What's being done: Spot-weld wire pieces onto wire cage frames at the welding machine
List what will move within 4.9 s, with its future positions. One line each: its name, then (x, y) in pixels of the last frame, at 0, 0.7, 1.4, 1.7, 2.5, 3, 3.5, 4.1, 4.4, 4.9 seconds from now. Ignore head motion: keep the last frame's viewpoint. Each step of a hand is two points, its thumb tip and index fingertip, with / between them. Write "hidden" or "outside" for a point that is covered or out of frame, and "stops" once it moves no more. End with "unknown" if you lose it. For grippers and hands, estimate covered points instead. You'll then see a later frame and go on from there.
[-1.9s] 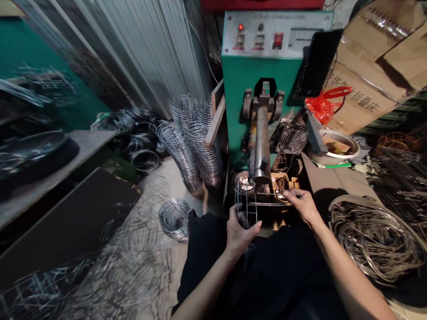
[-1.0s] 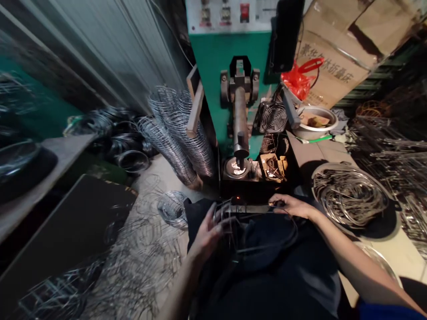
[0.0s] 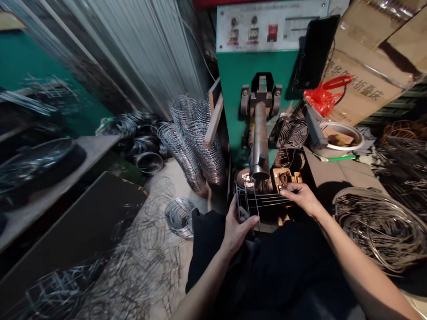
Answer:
wire cage frame: (254, 201) (256, 197) (256, 200) (256, 198) (255, 191) (261, 224) (266, 274) (267, 259) (268, 262) (270, 261)
left hand: (258, 216)/(237, 192) (257, 207)/(240, 187) (259, 213)/(241, 192) (259, 210)/(242, 190) (257, 201)/(241, 183) (259, 253)/(246, 223) (255, 221)/(257, 213) (247, 201)/(252, 198) (243, 199)/(248, 199) (242, 197)/(245, 201)
right hand: (281, 191)/(293, 198) (280, 184)/(293, 190) (281, 192)/(292, 201) (280, 190)/(291, 199) (278, 184)/(288, 192) (303, 208)/(301, 204) (274, 223)/(272, 216) (273, 200)/(272, 198) (270, 196)/(268, 201) (269, 194)/(269, 200)

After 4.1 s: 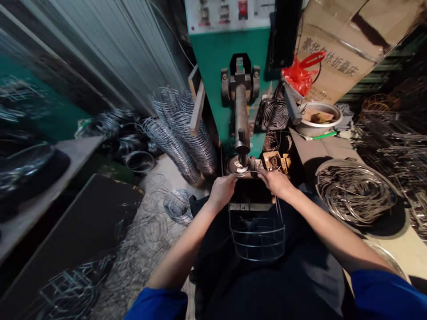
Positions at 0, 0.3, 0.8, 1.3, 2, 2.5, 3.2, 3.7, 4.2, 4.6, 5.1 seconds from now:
wire cage frame: (257, 224) (257, 225) (259, 224) (259, 223) (260, 223) (259, 222) (266, 214) (250, 195) (239, 190) (234, 187) (229, 183)
left hand: (236, 180)/(241, 177) (232, 177)/(236, 177) (230, 176)/(233, 179) (230, 175)/(233, 179) (230, 175)/(234, 178) (230, 177)/(235, 177) (243, 222)/(251, 218) (248, 216)/(236, 209) (244, 210)/(229, 202) (239, 209)/(226, 200) (235, 203)/(222, 195)
right hand: (260, 176)/(259, 175) (255, 172)/(255, 177) (254, 170)/(255, 176) (254, 169)/(254, 175) (253, 169)/(252, 173) (260, 169)/(261, 176) (283, 192)/(277, 185) (360, 259)/(370, 270) (339, 211)/(334, 214) (259, 184)/(253, 184) (252, 179)/(245, 178)

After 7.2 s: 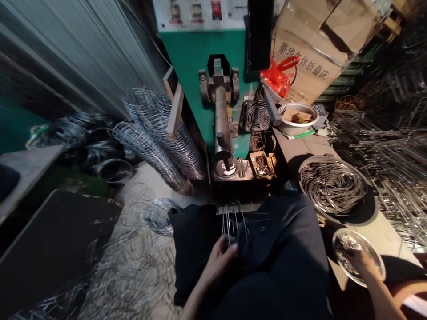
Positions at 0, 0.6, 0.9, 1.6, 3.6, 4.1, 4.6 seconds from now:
wire cage frame: (237, 224) (221, 197) (219, 193) (208, 185) hidden hidden hidden
left hand: (236, 243)/(234, 243) (224, 218)/(214, 228) (219, 212)/(211, 223) (211, 201)/(204, 211) (182, 198)/(176, 204) unknown
right hand: (344, 248)/(351, 254) (253, 194)/(247, 192) (243, 190)/(234, 188) (233, 178)/(226, 178) (322, 195)/(328, 198) (312, 197)/(317, 195) unknown

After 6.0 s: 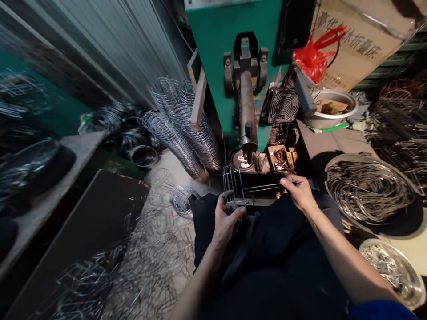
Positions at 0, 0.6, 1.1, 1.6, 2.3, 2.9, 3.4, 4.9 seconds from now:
wire cage frame: (234, 188) (236, 180) (238, 171) (239, 168) (237, 168) (243, 173) (238, 185) (242, 178)
U-shaped wire loop: (262, 188) (260, 176) (263, 168) (264, 166) (263, 165) (266, 174) (269, 184) hidden
U-shaped wire loop: hidden hidden hidden hidden hidden hidden (308, 164) (264, 167)
left hand: (245, 207)/(232, 194) (246, 189)/(234, 180) (248, 180)/(236, 172) (249, 176)/(238, 169) (252, 177)/(239, 168) (257, 181)/(242, 175) (254, 205)/(235, 190) (256, 193)/(238, 180)
right hand: (280, 179)/(294, 190) (276, 168)/(288, 176) (277, 160)/(290, 168) (277, 157)/(289, 165) (297, 161)/(298, 163) (348, 190)/(350, 189) (329, 160)/(321, 169) (278, 161)/(291, 169)

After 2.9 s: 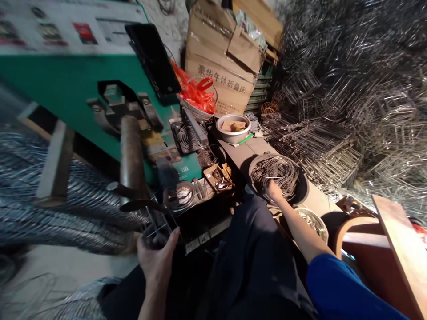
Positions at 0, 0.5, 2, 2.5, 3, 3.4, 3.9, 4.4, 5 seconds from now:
wire cage frame: (159, 228) (154, 247) (161, 233) (161, 229) (167, 276) (173, 281) (160, 250) (162, 233) (165, 227)
U-shaped wire loop: (192, 210) (195, 223) hidden hidden hidden hidden hidden hidden hidden
U-shaped wire loop: hidden (218, 186) (187, 204) (185, 202) hidden hidden hidden hidden hidden
left hand: (179, 227)/(160, 229) (181, 260)/(156, 253) (182, 242)/(158, 237) (181, 239)/(157, 233) outside/(118, 270) (164, 313)/(165, 282) (159, 265)/(145, 248) (160, 244)/(140, 232) (163, 237)/(146, 225)
right hand: (266, 185)/(268, 183) (229, 178)/(231, 185) (196, 193)/(213, 193) (194, 191)/(211, 192) (216, 216)/(220, 214) (215, 235)/(224, 231) (201, 207)/(215, 205) (195, 193)/(209, 194) (197, 189)/(210, 191)

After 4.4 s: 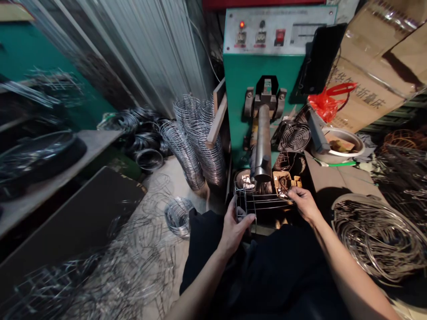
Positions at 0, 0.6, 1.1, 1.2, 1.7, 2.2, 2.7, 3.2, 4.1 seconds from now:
wire cage frame: (250, 204) (251, 202) (252, 203) (252, 200) (251, 196) (252, 193) (254, 206) (269, 293) (265, 271)
left hand: (254, 214)/(237, 193) (256, 210)/(241, 191) (258, 215)/(241, 193) (256, 215)/(241, 194) (255, 209)/(239, 189) (255, 203)/(241, 186) (257, 219)/(243, 201) (254, 233)/(255, 218) (246, 205)/(251, 204)
right hand: (287, 192)/(295, 201) (287, 189)/(295, 198) (296, 194)/(297, 199) (292, 197)/(294, 206) (281, 192)/(288, 200) (281, 187)/(289, 196) (295, 201)/(298, 193) (269, 232)/(268, 225) (273, 207)/(269, 204)

